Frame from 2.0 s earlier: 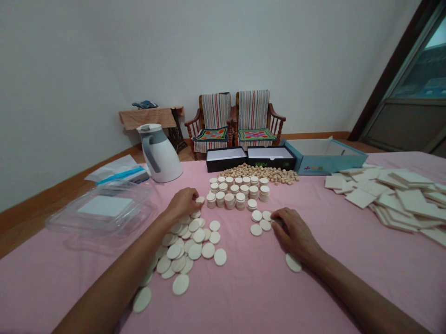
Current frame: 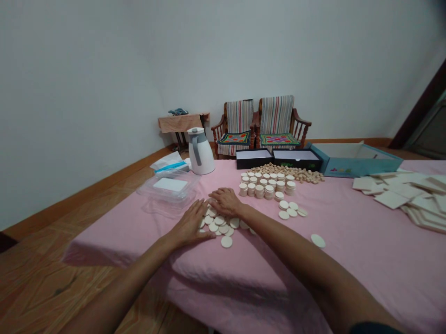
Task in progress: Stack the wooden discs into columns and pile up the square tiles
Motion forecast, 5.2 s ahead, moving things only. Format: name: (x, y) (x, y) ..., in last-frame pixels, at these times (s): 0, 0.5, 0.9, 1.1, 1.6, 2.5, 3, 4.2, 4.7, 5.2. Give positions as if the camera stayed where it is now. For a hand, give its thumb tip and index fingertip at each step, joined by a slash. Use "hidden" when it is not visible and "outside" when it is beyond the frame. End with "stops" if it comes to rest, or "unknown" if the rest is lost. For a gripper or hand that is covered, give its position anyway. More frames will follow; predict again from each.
heap of round wooden discs: (220, 224) (235, 226) (244, 228) (249, 226) (244, 221) (257, 229) (260, 227) (265, 230) (272, 218) (272, 213)
left hand: (214, 237)/(210, 203) (228, 233)/(220, 196) (238, 236)/(235, 198) (243, 233)/(244, 200) (236, 196)/(236, 193) (220, 194)/(224, 197) (220, 194)/(224, 197) (219, 191)/(223, 198) (247, 260)/(255, 218) (259, 235)/(266, 210)
right hand: (209, 202)/(209, 197) (217, 209)/(219, 202) (236, 206)/(234, 204) (248, 204)/(244, 205) (258, 207)/(256, 203) (255, 216)/(255, 214) (232, 209)/(234, 203) (251, 212)/(248, 207) (258, 255)/(253, 242) (262, 233)/(257, 229)

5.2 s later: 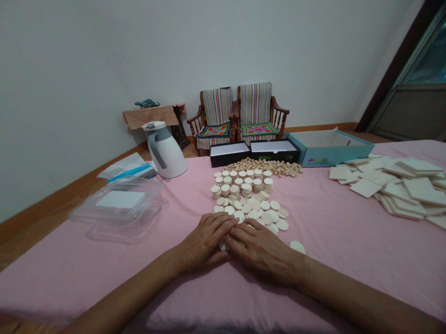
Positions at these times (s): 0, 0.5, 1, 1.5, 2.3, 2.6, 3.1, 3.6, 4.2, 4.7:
heap of round wooden discs: (249, 220) (252, 232) (252, 234) (259, 238) (250, 240) (249, 243) (251, 240) (251, 240) (253, 241) (254, 243)
left hand: (232, 256)/(239, 223) (248, 217)/(249, 204) (254, 218)/(254, 207) (269, 239)/(272, 224) (212, 208)/(220, 202) (216, 210)/(225, 203) (222, 208)/(231, 202) (230, 208)/(238, 205) (241, 219)/(246, 209) (241, 221)/(246, 210)
right hand: (235, 256)/(228, 249) (269, 198)/(260, 195) (263, 211)/(253, 206) (284, 217)/(273, 218) (255, 209)/(245, 207) (240, 216)/(228, 213) (265, 195)/(258, 192) (265, 196)/(263, 196) (269, 201)/(261, 197) (262, 201)/(257, 193)

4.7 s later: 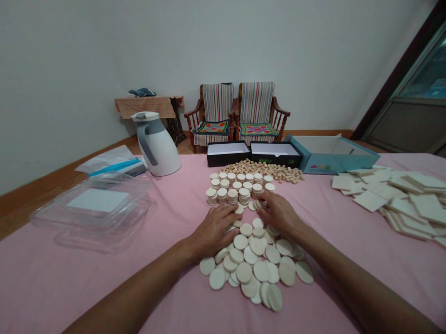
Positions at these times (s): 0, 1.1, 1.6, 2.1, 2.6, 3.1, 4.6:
round wooden disc: (257, 204) (258, 205) (252, 203) (251, 204) (250, 204) (248, 206) (258, 206)
right hand: (262, 209)/(257, 199) (261, 210)/(255, 199) (253, 207)/(251, 199) (252, 208)/(249, 195) (252, 209)/(247, 189) (253, 209)/(247, 193) (264, 210)/(256, 202)

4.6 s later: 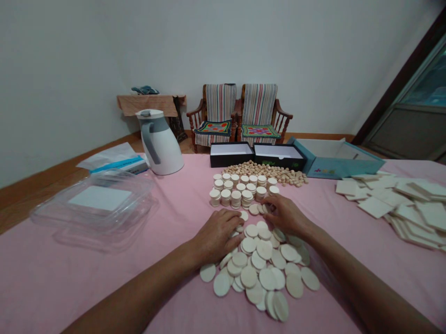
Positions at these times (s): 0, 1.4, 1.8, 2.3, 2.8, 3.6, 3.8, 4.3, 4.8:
round wooden disc: (243, 215) (243, 215) (243, 215) (243, 215) (243, 215) (252, 221) (264, 215) (269, 208) (270, 206)
right hand: (268, 213)/(259, 204) (258, 214)/(253, 203) (260, 209)/(258, 201) (270, 214)/(267, 219) (268, 214)/(263, 220) (259, 224)/(249, 220) (269, 214)/(266, 214) (271, 213)/(273, 207) (272, 210)/(272, 205)

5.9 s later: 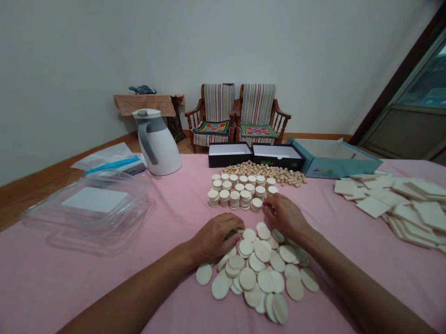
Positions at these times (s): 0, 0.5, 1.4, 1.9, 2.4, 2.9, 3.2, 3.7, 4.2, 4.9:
round wooden disc: (263, 230) (263, 231) (263, 222) (257, 201) (256, 201) (256, 201) hidden hidden hidden hidden
round wooden disc: hidden hidden (262, 228) (262, 228) (261, 227) (262, 223) (259, 200) stops
right hand: (268, 207)/(266, 211) (273, 237)/(261, 226) (270, 227)/(265, 221) (258, 206)/(256, 200) (268, 230)/(265, 222) (269, 227)/(263, 221) (263, 206)/(260, 200) (266, 205)/(262, 204) (265, 216)/(264, 225) (295, 244)/(268, 238)

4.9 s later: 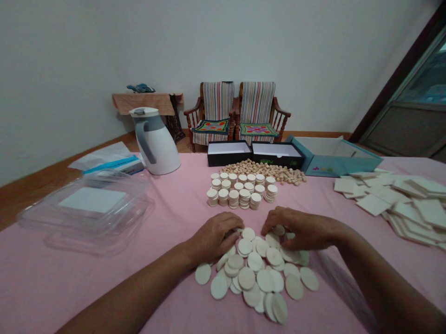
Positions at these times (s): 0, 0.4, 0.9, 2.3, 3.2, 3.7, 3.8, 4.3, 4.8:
round wooden disc: (278, 230) (281, 233) (289, 238) (256, 194) stops
round wooden disc: hidden hidden hidden hidden (278, 216) (272, 209) (268, 207) stops
left hand: (241, 234)/(247, 232) (240, 234)/(247, 231) (241, 233)/(247, 232) (236, 222)/(239, 222) stops
right hand: (295, 243)/(267, 237) (287, 239)/(273, 239) (293, 248)/(268, 242) (267, 198)/(264, 198) (290, 224)/(277, 217) (274, 210)/(271, 211) (269, 208)/(268, 208) (280, 207)/(277, 209) (285, 225)/(278, 220)

